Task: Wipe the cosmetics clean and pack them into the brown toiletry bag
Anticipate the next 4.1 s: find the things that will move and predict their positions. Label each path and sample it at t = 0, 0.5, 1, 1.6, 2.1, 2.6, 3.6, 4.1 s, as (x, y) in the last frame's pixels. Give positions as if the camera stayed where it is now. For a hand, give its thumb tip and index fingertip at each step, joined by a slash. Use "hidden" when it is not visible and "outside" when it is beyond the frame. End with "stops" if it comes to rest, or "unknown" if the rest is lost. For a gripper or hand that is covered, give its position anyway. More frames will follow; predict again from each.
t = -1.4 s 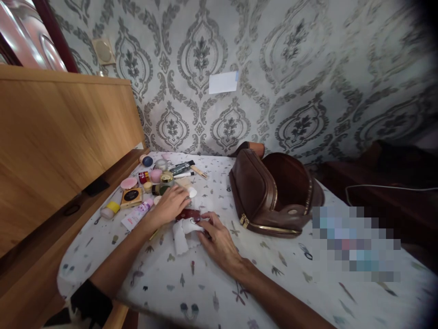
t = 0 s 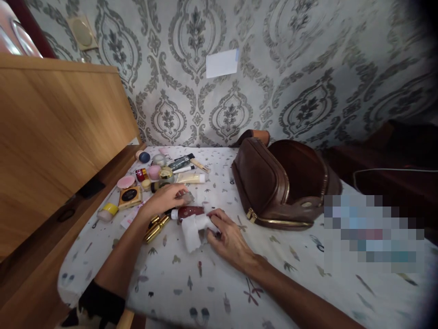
white wet wipe: (195, 229) (197, 231) (197, 227) (193, 233) (194, 238) (194, 238) (201, 240) (195, 239)
foundation bottle with black cap: hidden hidden (182, 201) (180, 198) (214, 219) (225, 211) (227, 208) (221, 210)
dark red bottle with white cap: (190, 212) (190, 212) (190, 212) (190, 212) (203, 218) (195, 209) (187, 204) (187, 204)
small round cream-colored pot: (186, 196) (159, 200) stops
left hand: (185, 200)/(187, 195) (191, 220)/(192, 212) (184, 198)/(184, 194) (185, 198)/(186, 189) (216, 203)/(215, 200) (199, 217)/(193, 210) (207, 239)/(203, 231) (203, 220)/(201, 224)
right hand: (210, 229)/(206, 229) (212, 229)/(209, 230) (212, 226)/(214, 232) (208, 224)/(206, 221) (211, 224)/(214, 200) (214, 213)/(214, 202) (217, 208)/(221, 207) (214, 214)/(216, 201)

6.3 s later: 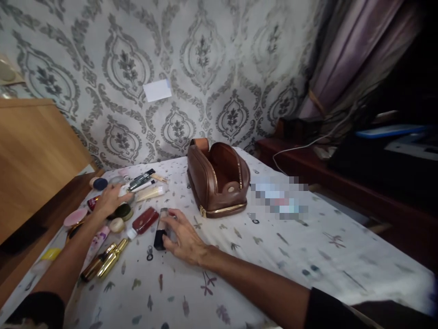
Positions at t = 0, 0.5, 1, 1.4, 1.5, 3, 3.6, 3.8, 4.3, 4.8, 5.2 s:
white wet wipe: (124, 192) (160, 211) (174, 208) (155, 231) (161, 231) (155, 213) (154, 222) (153, 214) (158, 212) (157, 214) (161, 218)
foundation bottle with black cap: (162, 230) (160, 241) stops
frosted jar with gold lid: (142, 204) (166, 214) (164, 218) (163, 221) (167, 217) (170, 219) (165, 228) (166, 220) (163, 211) (163, 232) (168, 220)
left hand: (129, 192)/(123, 189) (169, 214)/(166, 200) (177, 207)/(177, 208) (154, 194)/(164, 200) (150, 197)/(166, 198) (160, 208)/(169, 200) (160, 200)/(172, 205) (147, 198)/(165, 197) (166, 209)/(161, 196) (147, 201)/(165, 204) (153, 206)/(165, 203)
right hand: (163, 240)/(158, 220) (179, 200)/(166, 207) (176, 216)/(170, 209) (173, 214)/(166, 210) (176, 210)/(168, 209) (163, 232)/(170, 216) (160, 245)/(163, 216) (161, 237)/(168, 210) (164, 221)/(161, 209) (166, 222)/(158, 209) (175, 208)/(166, 206)

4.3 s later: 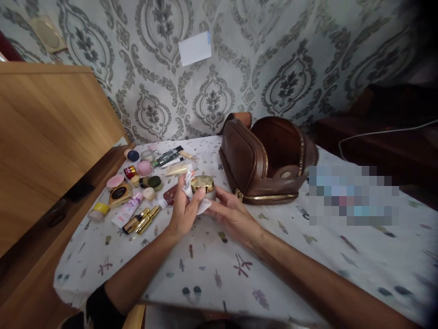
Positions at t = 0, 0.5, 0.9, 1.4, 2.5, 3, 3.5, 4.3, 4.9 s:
white wet wipe: (192, 189) (190, 190) (196, 195) (190, 190) (194, 193) (200, 197) (193, 190) (210, 195) (193, 200)
frosted jar with gold lid: (203, 188) (200, 209) (206, 198) (203, 197) (203, 195) (207, 200) (203, 195) (215, 193) (204, 189)
left hand: (203, 187)/(196, 173) (184, 176)/(199, 181) (191, 181)/(200, 180) (201, 186)/(203, 180) (207, 194)/(208, 183) (216, 211)/(213, 182) (207, 194)/(205, 185) (210, 201)/(215, 175) (198, 187)/(198, 185)
right hand: (204, 199)/(198, 186) (205, 200)/(193, 186) (215, 187)/(202, 184) (211, 185)/(194, 192) (210, 189)/(205, 186) (210, 187)/(207, 197) (206, 190)/(204, 201) (216, 182)/(213, 201) (211, 187)/(207, 195)

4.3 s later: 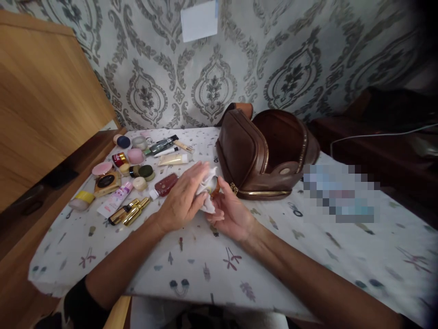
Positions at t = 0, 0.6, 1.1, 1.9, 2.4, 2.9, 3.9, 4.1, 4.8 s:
white wet wipe: (207, 187) (189, 191) (178, 197) (197, 193) (196, 197) (190, 200) (170, 193) (166, 191) (166, 191)
frosted jar with gold lid: (211, 186) (201, 181) (198, 187) (211, 180) (208, 185) (199, 207) (204, 183) (219, 155) hidden
left hand: (206, 194)/(213, 167) (194, 178)/(194, 176) (185, 169)/(186, 187) (199, 181)/(202, 169) (194, 184)/(204, 172) (191, 173)/(196, 183) (209, 186)/(211, 172) (227, 157)/(221, 140) (269, 145)/(264, 139)
right hand: (213, 174)/(208, 193) (209, 179)/(203, 187) (205, 196)/(201, 189) (207, 184)/(204, 182) (193, 200)/(203, 179) (191, 216)/(189, 192) (196, 199)/(211, 168) (202, 193)/(214, 167) (204, 196)/(202, 192)

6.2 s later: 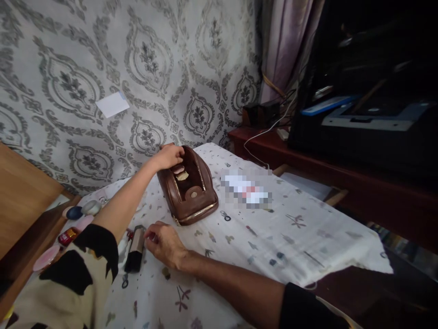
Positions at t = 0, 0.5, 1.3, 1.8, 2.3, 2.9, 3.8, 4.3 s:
white wet wipe: (123, 249) (123, 249) (123, 249) (123, 249) (123, 249) (123, 249) (156, 236) (136, 233)
frosted jar with gold lid: (91, 208) (91, 208) (91, 208) (91, 205) (92, 200) (127, 237) (132, 243) (134, 246)
left hand: (179, 161)/(183, 158) (165, 158)/(171, 154) (116, 207)/(123, 203) (97, 206)/(93, 204) (89, 193)/(92, 193) (118, 258)/(118, 239) (135, 246)/(145, 238) (127, 240)/(135, 226)
right hand: (149, 243)/(143, 242) (149, 242)/(143, 241) (126, 274)/(121, 272) (132, 258)/(131, 262) (131, 258)/(133, 261) (136, 230)/(134, 237) (127, 275)/(132, 256) (126, 270)/(135, 237)

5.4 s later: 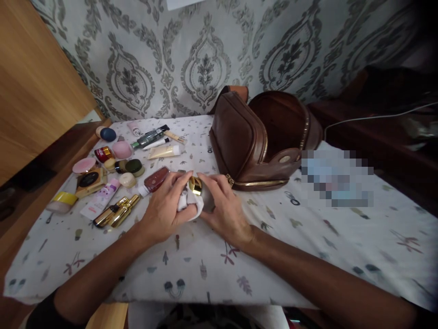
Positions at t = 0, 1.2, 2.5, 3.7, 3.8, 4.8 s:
white wet wipe: (191, 201) (181, 207) (178, 193) (171, 184) (170, 184) (166, 180)
frosted jar with gold lid: (201, 193) (196, 189) (198, 195) (190, 189) (190, 189) (200, 182)
left hand: (190, 200)/(196, 172) (174, 189)/(181, 176) (204, 219)/(192, 173) (196, 208)/(184, 167) (196, 209)/(184, 169) (181, 184)/(167, 182)
right hand: (195, 202)/(194, 173) (188, 203)/(192, 180) (207, 179)/(185, 178) (199, 194)/(198, 175) (199, 199)/(198, 174) (200, 192)/(204, 166)

